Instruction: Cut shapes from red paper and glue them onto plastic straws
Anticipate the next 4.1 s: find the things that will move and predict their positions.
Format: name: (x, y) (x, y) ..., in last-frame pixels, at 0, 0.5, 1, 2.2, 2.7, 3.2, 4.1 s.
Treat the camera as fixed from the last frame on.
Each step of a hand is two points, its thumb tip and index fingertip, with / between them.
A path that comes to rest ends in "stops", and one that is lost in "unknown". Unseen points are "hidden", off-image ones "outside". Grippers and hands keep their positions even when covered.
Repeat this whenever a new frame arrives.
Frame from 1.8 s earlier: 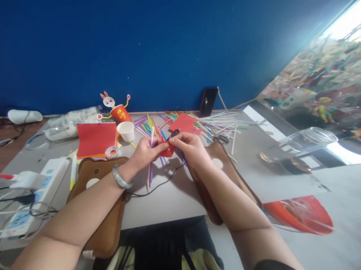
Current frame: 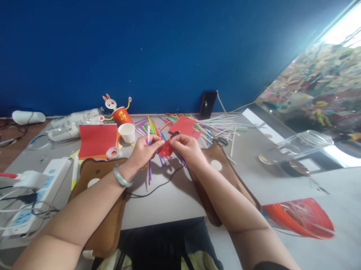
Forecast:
red paper cutout: (166, 149) (168, 144) (176, 135) (171, 139) (171, 138) (168, 137) (176, 129)
bunch of purple and pink straws: (148, 159) (150, 160) (154, 172) (160, 171) (158, 171) (158, 168) (163, 170)
left hand: (165, 140)/(162, 143) (166, 140)/(162, 141) (171, 142)/(170, 144) (175, 147)/(174, 149) (173, 144)/(173, 151) (171, 142)/(171, 151) (176, 150)/(175, 150)
right hand: (169, 141)/(171, 144) (170, 137)/(173, 142) (183, 130)/(185, 134) (177, 133)/(179, 137) (178, 134)/(179, 137) (169, 137)/(172, 139) (177, 131)/(179, 138)

